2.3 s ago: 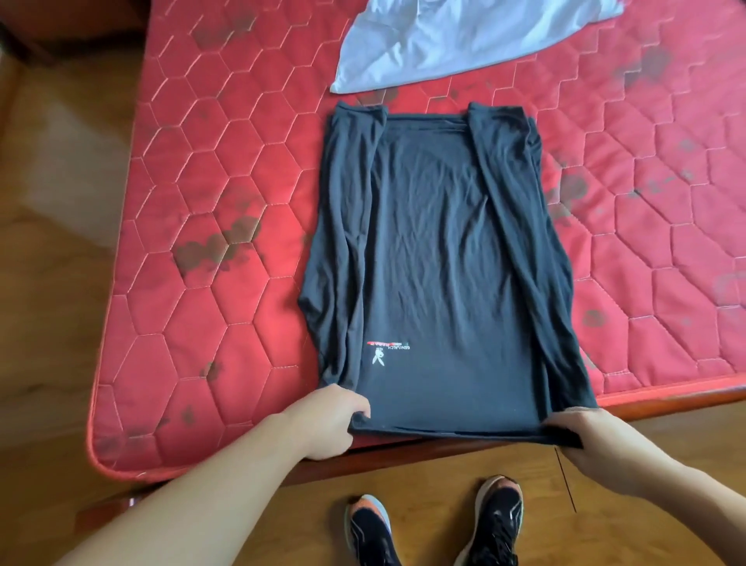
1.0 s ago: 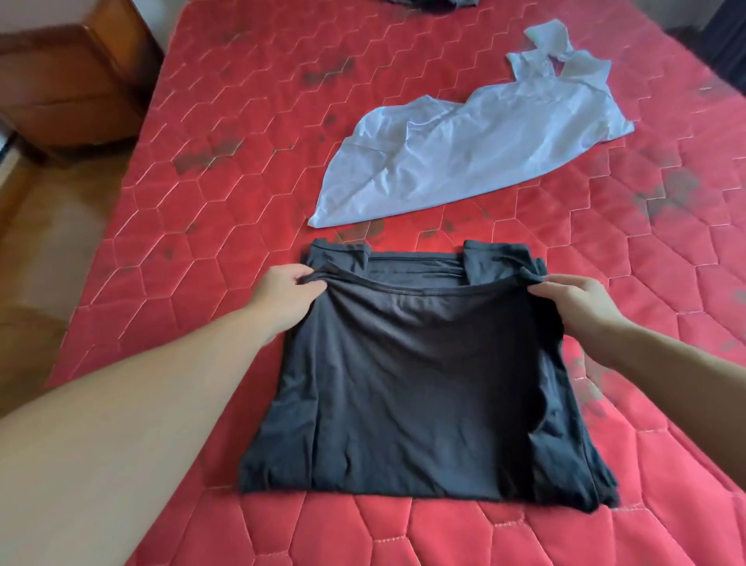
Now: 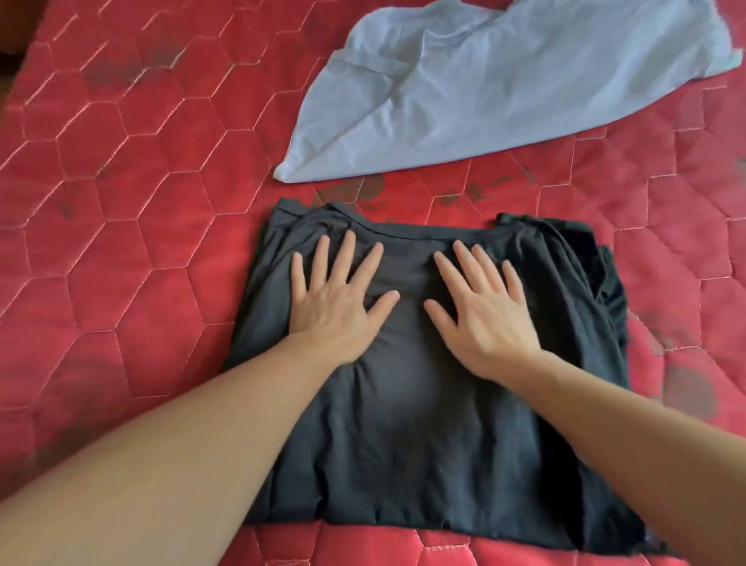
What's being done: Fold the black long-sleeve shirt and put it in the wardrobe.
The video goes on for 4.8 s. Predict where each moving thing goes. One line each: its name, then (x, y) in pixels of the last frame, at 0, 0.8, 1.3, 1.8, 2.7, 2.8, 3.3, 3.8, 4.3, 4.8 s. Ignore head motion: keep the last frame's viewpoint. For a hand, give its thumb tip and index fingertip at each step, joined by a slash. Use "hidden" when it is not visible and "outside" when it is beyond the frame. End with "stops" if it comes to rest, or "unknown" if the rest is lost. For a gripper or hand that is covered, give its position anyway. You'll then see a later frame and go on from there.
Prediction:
black long-sleeve shirt: (429, 385) (429, 385) (429, 385) (429, 385) (426, 446) (428, 440) (530, 516) (532, 550) (580, 547) (456, 494)
left hand: (391, 288)/(376, 239) (419, 377)/(420, 324) (376, 438)/(369, 379) (319, 513)/(309, 418) outside outside outside outside outside (337, 550)/(333, 522)
right hand: (429, 302)/(441, 254) (443, 382)/(454, 324) (467, 443)/(480, 378) (589, 554)/(574, 456) outside outside (709, 520)/(628, 541) (686, 438)/(712, 445) outside (501, 303)/(506, 306)

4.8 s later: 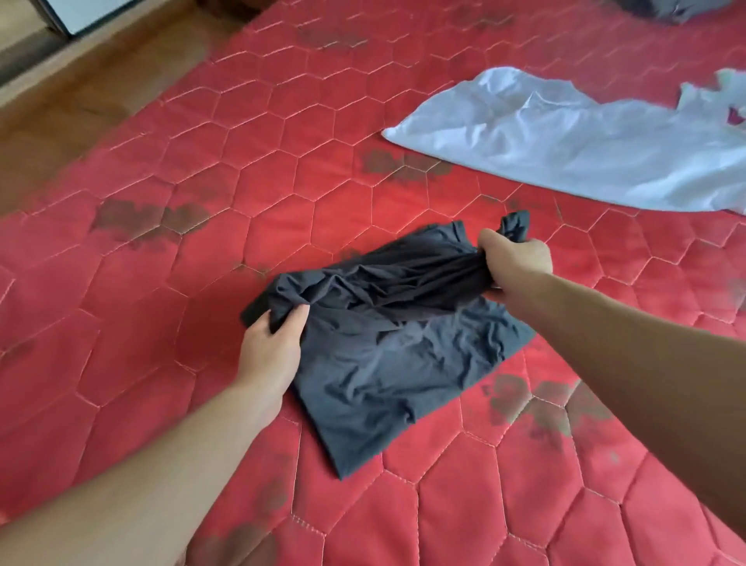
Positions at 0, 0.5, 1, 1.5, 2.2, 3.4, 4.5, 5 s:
black long-sleeve shirt: (390, 333) (381, 329) (384, 330) (389, 328) (385, 329) (387, 332) (419, 411) (420, 350)
left hand: (312, 295)/(312, 301) (343, 287)/(338, 259) (300, 255)/(301, 255) (311, 269)/(306, 277) (367, 300)/(362, 272) (307, 323)/(299, 341) (326, 426)/(316, 392) (340, 285)/(340, 303)
right hand: (479, 237)/(482, 246) (408, 276)/(397, 245) (409, 237)/(413, 236) (439, 241)/(430, 233) (388, 287)/(380, 258) (402, 408)/(398, 433) (502, 532)/(477, 524) (541, 335)/(498, 351)

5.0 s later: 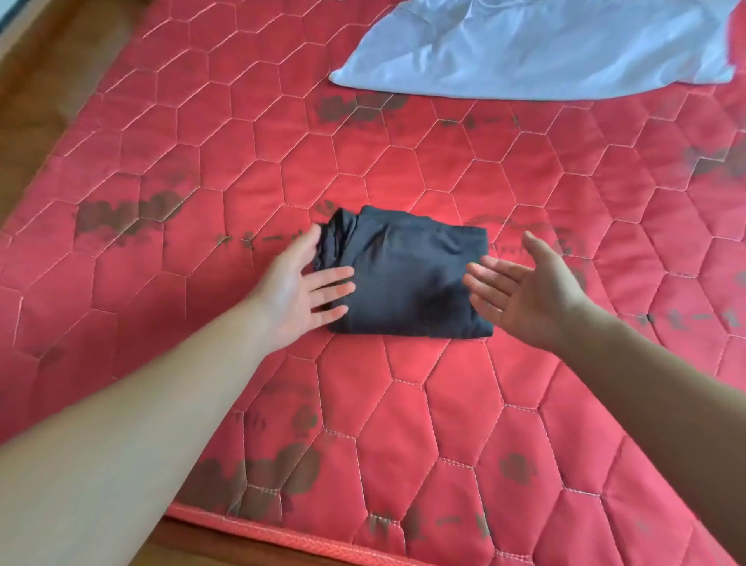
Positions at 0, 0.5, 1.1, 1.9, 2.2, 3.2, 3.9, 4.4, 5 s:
black long-sleeve shirt: (408, 274) (410, 274) (414, 269) (410, 269) (410, 269) (405, 263) (453, 153) hidden hidden
left hand: (322, 229)/(328, 249) (356, 244)/(354, 249) (349, 212)/(346, 242) (410, 259)/(396, 216) (412, 263)/(396, 216) (415, 301)/(424, 261) outside unknown
right hand: (511, 236)/(476, 259) (468, 274)/(474, 286) (487, 257)/(491, 275) (428, 271)/(439, 237) (433, 270)/(450, 232) (462, 270)/(459, 284) outside/(478, 93) unknown

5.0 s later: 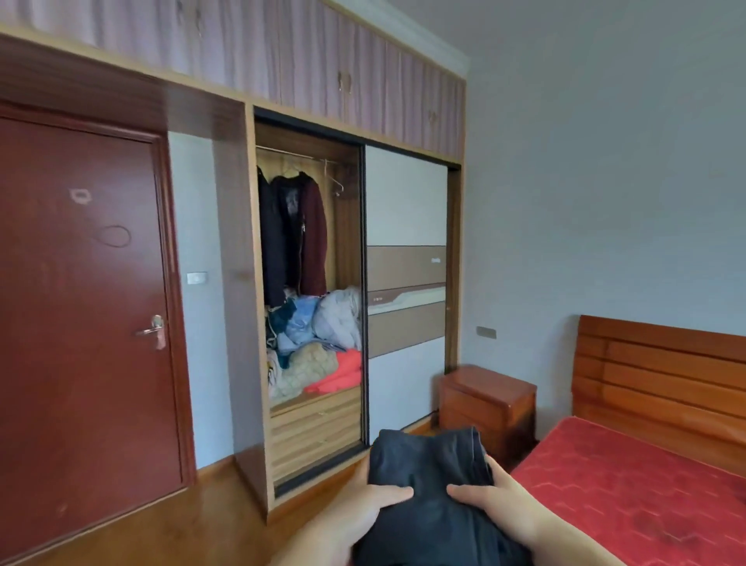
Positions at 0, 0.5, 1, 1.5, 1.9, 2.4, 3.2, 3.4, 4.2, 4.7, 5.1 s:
black long-sleeve shirt: (431, 499) (264, 436) (239, 409) (233, 358) (276, 337) (344, 318) (417, 303) (432, 302) (455, 288) stops
white and brown sliding wardrobe door: (406, 292) (406, 292) (406, 292) (406, 292) (406, 292) (406, 292) (406, 292) (406, 292) (406, 292) (405, 264) (403, 266)
left hand: (417, 504)/(404, 450) (244, 439)/(241, 403) (221, 397)/(220, 383) (216, 348)/(219, 344) (266, 328)/(270, 332) (337, 308)/(341, 308) (414, 296)/(417, 294) (428, 294)/(431, 293) (450, 283)/(451, 285) (445, 283)/(445, 284) (442, 289)/(438, 283)
right hand: (445, 498)/(446, 455) (273, 428)/(287, 400) (242, 393)/(257, 380) (232, 345)/(247, 338) (278, 325)/(294, 318) (349, 310)/(360, 305) (418, 298)/(423, 300) (436, 298)/(439, 297) (458, 282)/(458, 278) stops

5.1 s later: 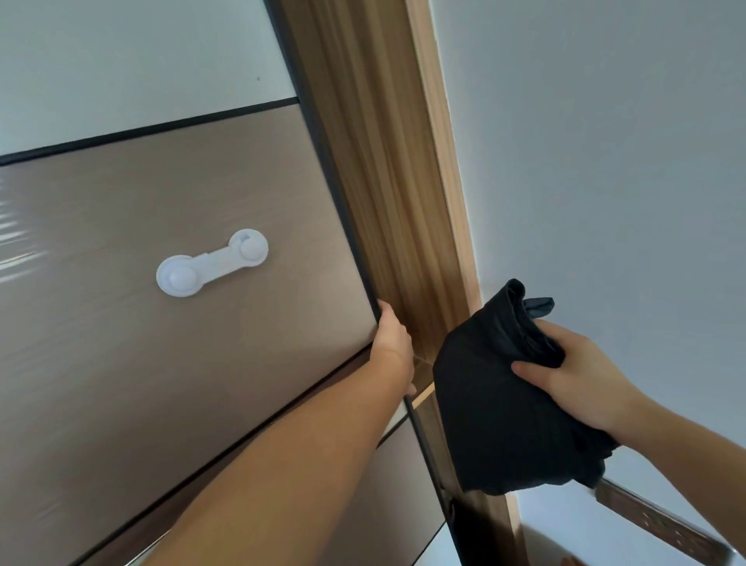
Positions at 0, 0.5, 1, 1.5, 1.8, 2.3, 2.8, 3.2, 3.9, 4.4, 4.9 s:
black long-sleeve shirt: (513, 399) (529, 434) (396, 516) outside outside outside outside outside (136, 504) (132, 537) (121, 539)
white and brown sliding wardrobe door: (181, 303) (149, 339) outside outside outside outside hidden hidden hidden hidden hidden
left hand: (416, 377)/(391, 334) (379, 392)/(377, 350) (297, 484)/(292, 424) outside/(167, 518) outside outside outside outside (86, 497)/(80, 494) (146, 528)/(145, 494) (141, 520)/(138, 505)
right hand: (515, 367)/(502, 337) (532, 387)/(520, 356) (419, 430)/(405, 399) (299, 522)/(279, 487) (244, 556)/(225, 522) outside outside outside (208, 458)/(210, 460) (166, 501)/(168, 470) (149, 513)/(154, 483)

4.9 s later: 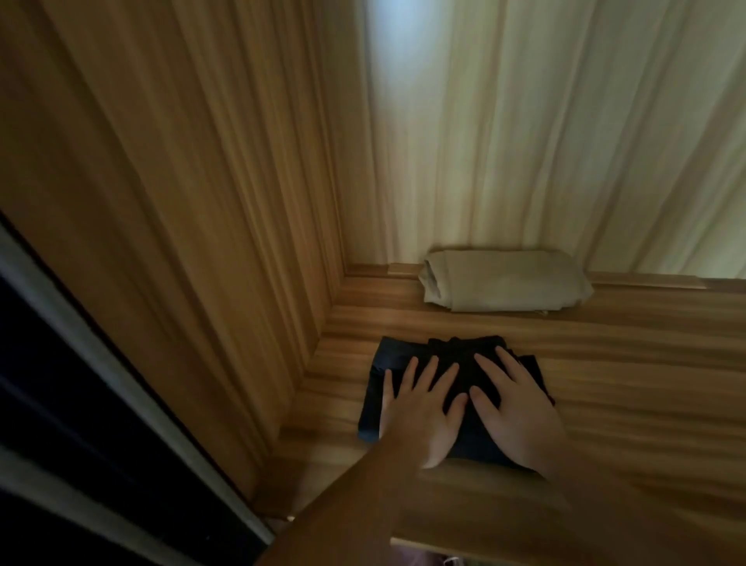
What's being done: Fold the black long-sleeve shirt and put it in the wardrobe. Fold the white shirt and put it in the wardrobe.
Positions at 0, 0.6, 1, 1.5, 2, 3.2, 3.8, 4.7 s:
black long-sleeve shirt: (457, 399) (480, 362) (506, 351) (512, 352) (487, 345) hidden hidden hidden
left hand: (468, 386)/(455, 358) (487, 354)/(463, 328) (516, 345)/(491, 319) (519, 355)/(503, 318) outside unknown
right hand: (471, 383)/(478, 349) (504, 352)/(502, 322) (533, 346)/(530, 316) (598, 355)/(609, 324) outside unknown

